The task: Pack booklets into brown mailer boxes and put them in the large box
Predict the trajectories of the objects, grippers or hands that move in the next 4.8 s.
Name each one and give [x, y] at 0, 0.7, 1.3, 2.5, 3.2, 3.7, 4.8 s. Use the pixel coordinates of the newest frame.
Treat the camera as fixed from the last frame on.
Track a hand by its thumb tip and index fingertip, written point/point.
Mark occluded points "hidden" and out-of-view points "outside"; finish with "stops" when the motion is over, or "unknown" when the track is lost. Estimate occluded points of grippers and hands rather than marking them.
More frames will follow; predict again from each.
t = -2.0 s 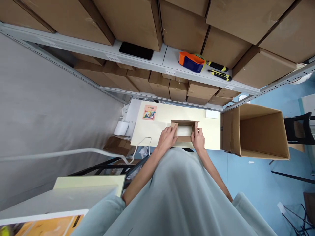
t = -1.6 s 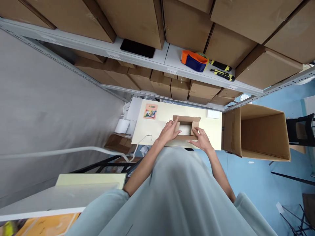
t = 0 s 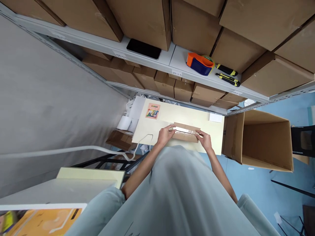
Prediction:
orange and blue tape dispenser: [200, 64] [200, 64] [196, 62] [197, 123] [194, 137] [198, 141] [198, 132]
left hand: [175, 130]/[176, 128] [176, 123]/[179, 122] [187, 91]/[191, 91] [184, 134]/[184, 131] [171, 141]/[177, 138] [171, 148]/[177, 150] [164, 131]/[164, 132]
right hand: [196, 134]/[195, 131] [193, 129]/[192, 128] [197, 69]/[199, 63] [185, 131]/[185, 127] [194, 142]/[192, 144] [197, 146]/[196, 150] [192, 135]/[202, 137]

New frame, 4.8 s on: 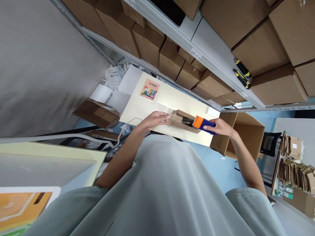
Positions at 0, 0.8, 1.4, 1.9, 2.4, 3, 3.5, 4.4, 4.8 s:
orange and blue tape dispenser: [203, 125] [195, 122] [196, 123] [197, 124] [197, 123] [203, 126] [215, 130] [210, 130] [210, 130]
left hand: [172, 117]/[169, 118] [170, 109]/[167, 111] [171, 112]/[168, 113] [177, 114]/[174, 115] [183, 132]/[184, 108] [180, 126]/[184, 109] [185, 127]/[185, 110] stops
right hand: [202, 128]/[209, 131] [193, 124]/[198, 127] [194, 126]/[199, 128] [195, 126]/[198, 128] [196, 127]/[199, 129] [202, 130]/[205, 132] [216, 134]/[218, 136] [207, 132]/[212, 134] [204, 130]/[207, 130]

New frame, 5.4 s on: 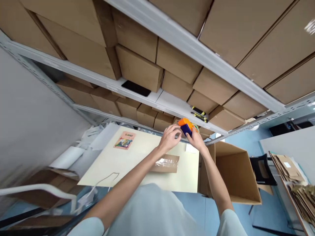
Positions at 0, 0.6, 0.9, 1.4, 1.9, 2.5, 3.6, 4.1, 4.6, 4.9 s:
orange and blue tape dispenser: [187, 127] [177, 107] stops
left hand: [179, 134]/[181, 135] [170, 128]/[174, 128] [160, 142]/[163, 138] [151, 166]/[147, 159] [162, 161]/[154, 156] unknown
right hand: [187, 133]/[190, 128] [179, 110]/[180, 107] [180, 115]/[184, 108] [180, 166]/[184, 160] [178, 164]/[180, 159] [180, 163]/[177, 164] [173, 169]/[173, 167] [181, 163]/[177, 164] unknown

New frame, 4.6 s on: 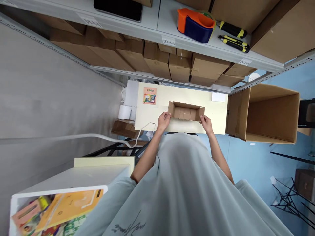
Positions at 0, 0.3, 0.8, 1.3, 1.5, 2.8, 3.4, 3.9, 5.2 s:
pink illustrated booklet: [150, 96] [150, 96] [150, 96] [149, 96] [148, 95] [189, 113] [186, 115] [186, 114] hidden
translucent white wrapping sheet: [132, 94] [132, 94] [132, 94] [131, 92] [144, 94] [189, 113] [185, 115] [186, 113] hidden
left hand: [171, 113]/[170, 115] [168, 111]/[167, 112] [134, 102]/[132, 102] [129, 97]/[128, 97] [140, 98]/[141, 97] [188, 110]/[191, 105] [180, 113]/[183, 114] [177, 112]/[180, 108] [175, 112]/[177, 111]

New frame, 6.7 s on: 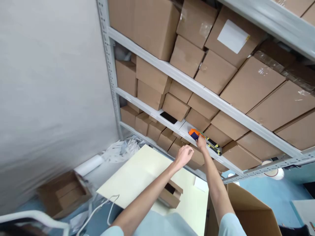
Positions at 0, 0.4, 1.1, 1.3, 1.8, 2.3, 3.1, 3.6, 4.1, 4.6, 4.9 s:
orange and blue tape dispenser: [195, 134] [190, 162] [180, 185] [178, 187] [178, 196] [179, 205] [178, 213] [180, 216] [180, 207] [175, 200] [169, 201]
left hand: [192, 151]/[193, 152] [185, 173]/[184, 171] [172, 180]/[172, 173] [170, 174]/[172, 168] [168, 182]/[168, 183] [160, 198]/[163, 199] [162, 197]/[167, 196] [164, 193]/[169, 201] [163, 196]/[172, 197] [159, 191]/[159, 193] [157, 181]/[156, 185]
right hand: [198, 140]/[198, 136] [187, 170]/[187, 168] [175, 188]/[178, 185] [174, 195]/[177, 189] [173, 208]/[176, 201] [177, 214]/[175, 212] [175, 223]/[175, 222] [177, 228]/[178, 224] [181, 217]/[177, 216] [173, 210]/[174, 206] [171, 204]/[175, 205]

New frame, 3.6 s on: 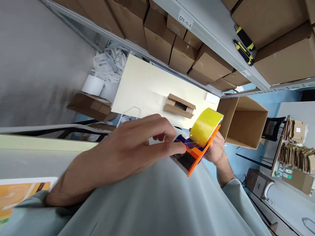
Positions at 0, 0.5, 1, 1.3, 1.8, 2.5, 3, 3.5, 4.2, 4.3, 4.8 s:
orange and blue tape dispenser: [198, 142] [196, 131] [186, 121] [179, 118] [189, 104] [183, 105] [182, 106] [185, 107] [208, 116] [212, 118] [208, 118]
left hand: [173, 143]/[185, 152] [171, 133]/[188, 136] [164, 121]/[166, 123] [159, 105]/[159, 109] [163, 96]/[161, 101] [164, 98]/[161, 101] [165, 103]/[160, 99] [177, 116]/[176, 95] [180, 114]/[176, 97] [180, 114]/[175, 97] [179, 117]/[174, 96]
right hand: [194, 146]/[194, 143] [197, 139]/[193, 138] [187, 132]/[187, 128] [183, 125]/[187, 124] [189, 107]/[194, 111] [183, 108]/[187, 112] [181, 108]/[187, 113] [182, 112]/[188, 114] [208, 119]/[207, 123] [213, 122]/[213, 125] [205, 122]/[207, 123]

